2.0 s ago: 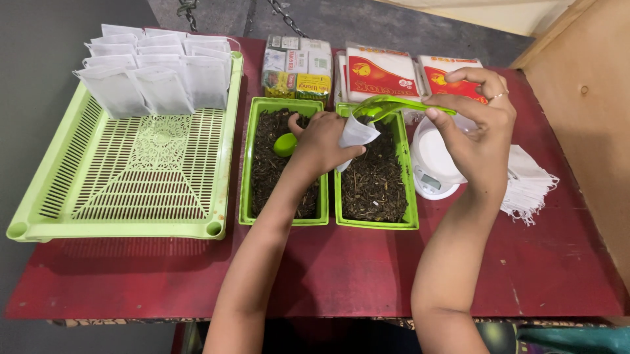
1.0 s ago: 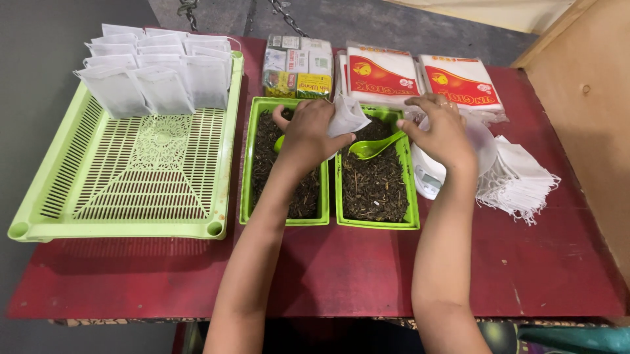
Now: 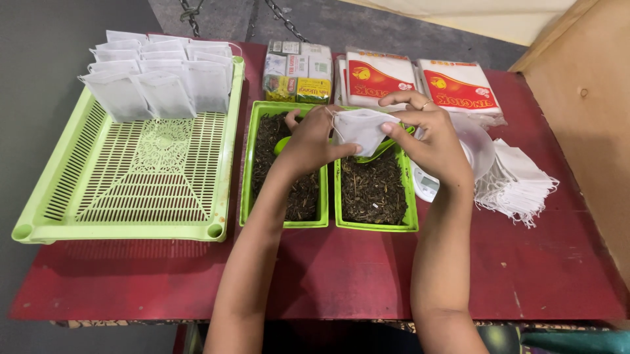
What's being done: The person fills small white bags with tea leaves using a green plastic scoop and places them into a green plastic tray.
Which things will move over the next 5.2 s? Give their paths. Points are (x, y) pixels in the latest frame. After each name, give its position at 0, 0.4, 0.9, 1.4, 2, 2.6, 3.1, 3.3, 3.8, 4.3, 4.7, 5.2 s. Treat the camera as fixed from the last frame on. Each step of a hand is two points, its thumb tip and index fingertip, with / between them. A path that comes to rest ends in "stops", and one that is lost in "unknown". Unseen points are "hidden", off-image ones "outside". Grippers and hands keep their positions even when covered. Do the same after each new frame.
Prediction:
white drawstring tea bag: (362, 130) (361, 130) (360, 108) (361, 118) (370, 103) (365, 114) (375, 128) (373, 133) (364, 141) (375, 144) (362, 142) (362, 146)
left hand: (357, 148)/(345, 117) (361, 156)/(347, 121) (354, 148)/(346, 125) (365, 147)/(353, 118) (355, 141)/(351, 127) (362, 144)/(351, 139) (367, 144)/(353, 120) (365, 132)/(362, 118) (355, 131)/(362, 121) (365, 134)/(361, 120) (356, 124)/(359, 120) (359, 131)/(357, 124)
right hand: (380, 128)/(376, 127) (381, 126)/(382, 113) (374, 138)/(378, 129) (373, 144)/(376, 128) (371, 138)/(370, 128) (366, 148)/(362, 136) (372, 134)/(381, 123) (368, 138)/(379, 127) (381, 127)/(375, 117) (374, 133)/(384, 127) (374, 136)/(375, 129) (375, 134)/(377, 127)

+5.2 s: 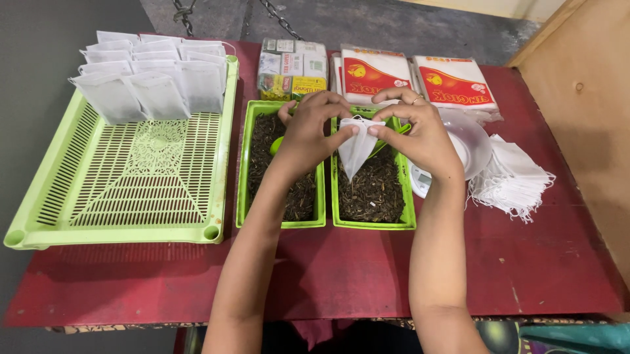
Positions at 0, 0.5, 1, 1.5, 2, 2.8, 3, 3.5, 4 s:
white drawstring tea bag: (356, 145) (355, 146) (354, 137) (352, 134) (344, 125) stops
green plastic scoop: (378, 147) (378, 147) (378, 147) (378, 147) (374, 147) (364, 142) (363, 142) (368, 146) (384, 138)
left hand: (353, 129)/(352, 122) (350, 126)/(355, 121) (358, 169)/(348, 141) (358, 174)/(346, 132) (331, 151)/(323, 126) stops
right hand: (370, 132)/(371, 125) (365, 133)/(365, 126) (370, 130)/(377, 122) (368, 126)/(373, 120) (401, 128)/(405, 114) (377, 122)/(377, 119) (379, 130)/(378, 122) (377, 136)/(380, 131) (404, 115)/(406, 114)

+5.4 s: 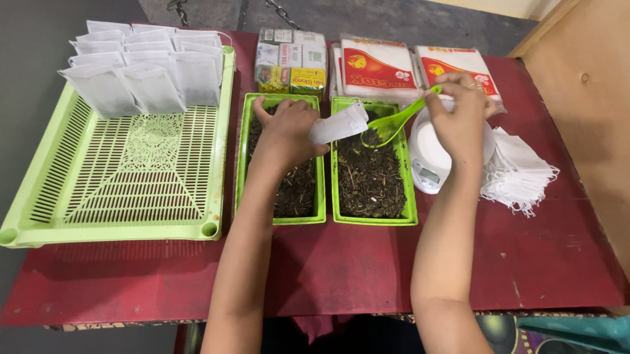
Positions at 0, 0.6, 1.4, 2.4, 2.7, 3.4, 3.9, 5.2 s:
white drawstring tea bag: (340, 124) (349, 124) (339, 107) (357, 97) (360, 99) (361, 103) (369, 108) (364, 88)
green plastic scoop: (396, 121) (394, 98) (409, 64) (372, 144) stops
left hand: (326, 148)/(315, 124) (339, 151)/(327, 130) (343, 135)/(323, 124) (351, 121)/(336, 111) (364, 139)/(335, 106) (356, 137)/(342, 112) (349, 141)/(345, 130) (361, 130)/(351, 113)
right hand: (428, 94)/(427, 97) (433, 79)/(425, 79) (467, 71)/(458, 64) (350, 124)/(362, 110) (372, 109)/(375, 110) (366, 124)/(368, 112) (370, 128)/(371, 90) (363, 118)/(365, 105)

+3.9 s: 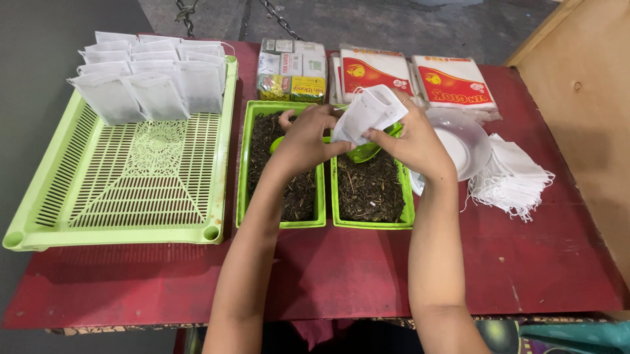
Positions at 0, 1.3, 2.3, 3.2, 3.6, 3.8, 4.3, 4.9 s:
white drawstring tea bag: (367, 115) (362, 96) (347, 89) (359, 110) (359, 111) (361, 104) (367, 118) (357, 131)
left hand: (348, 146)/(344, 136) (359, 136)/(350, 120) (359, 126)/(335, 120) (352, 141)/(337, 127) (342, 122)/(334, 115) (346, 116)/(342, 117) (353, 126)/(350, 120) (346, 115)/(348, 107)
right hand: (368, 134)/(369, 97) (362, 125)/(363, 112) (357, 133)/(359, 120) (360, 129)/(362, 120) (365, 125)/(366, 119) (365, 123)/(370, 109) (365, 112)/(370, 105) (376, 111)/(361, 106)

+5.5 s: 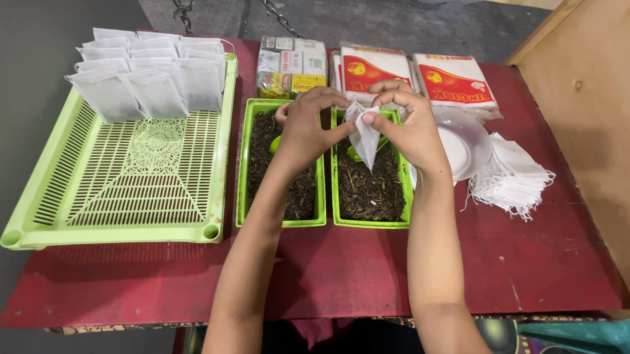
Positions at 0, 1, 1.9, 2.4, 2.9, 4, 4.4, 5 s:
white drawstring tea bag: (364, 135) (355, 142) (354, 133) (350, 125) (350, 122) (337, 131) (353, 138) (348, 120)
green plastic scoop: (379, 145) (379, 145) (379, 145) (377, 144) (368, 141) (410, 106) (397, 100) (420, 77)
left hand: (356, 126)/(349, 109) (353, 125)/(350, 117) (352, 153)/(343, 128) (343, 149)/(335, 121) (342, 149)/(334, 122) (326, 155)/(312, 142) (349, 164)/(327, 151) (351, 152)/(324, 139)
right hand: (362, 117)/(372, 112) (366, 128)/(369, 117) (376, 119)/(378, 110) (399, 129)/(405, 122) (387, 127)/(388, 123) (466, 84)/(462, 84) (452, 90)/(443, 87) (482, 72)/(476, 70)

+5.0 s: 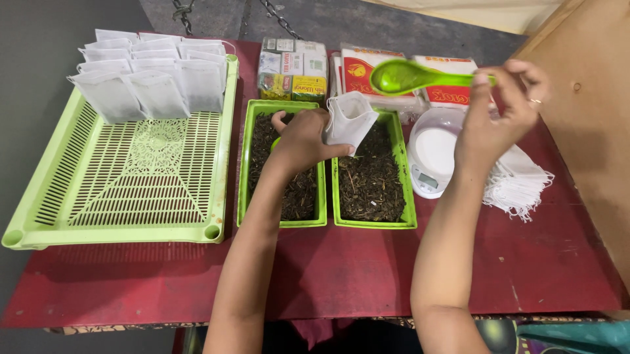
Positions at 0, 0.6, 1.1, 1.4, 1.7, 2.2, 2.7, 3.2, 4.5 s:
white drawstring tea bag: (348, 121) (348, 112) (357, 117) (362, 109) (368, 109) (360, 104) (357, 106) stops
green plastic scoop: (421, 78) (370, 150) stops
left hand: (352, 152)/(325, 139) (354, 140)/(330, 131) (356, 148)/(343, 129) (359, 142)/(348, 127) (365, 136)/(355, 130) (352, 123)/(349, 118) (348, 112)/(347, 118) (337, 111)/(339, 112) (331, 110)/(329, 112)
right hand: (482, 73)/(476, 71) (393, 125)/(400, 110) (357, 131)/(354, 125) (358, 129)/(357, 123) (361, 127)/(361, 121) (360, 121)/(362, 113) (367, 118)/(366, 115) (370, 121)/(375, 116) (375, 115)/(377, 112)

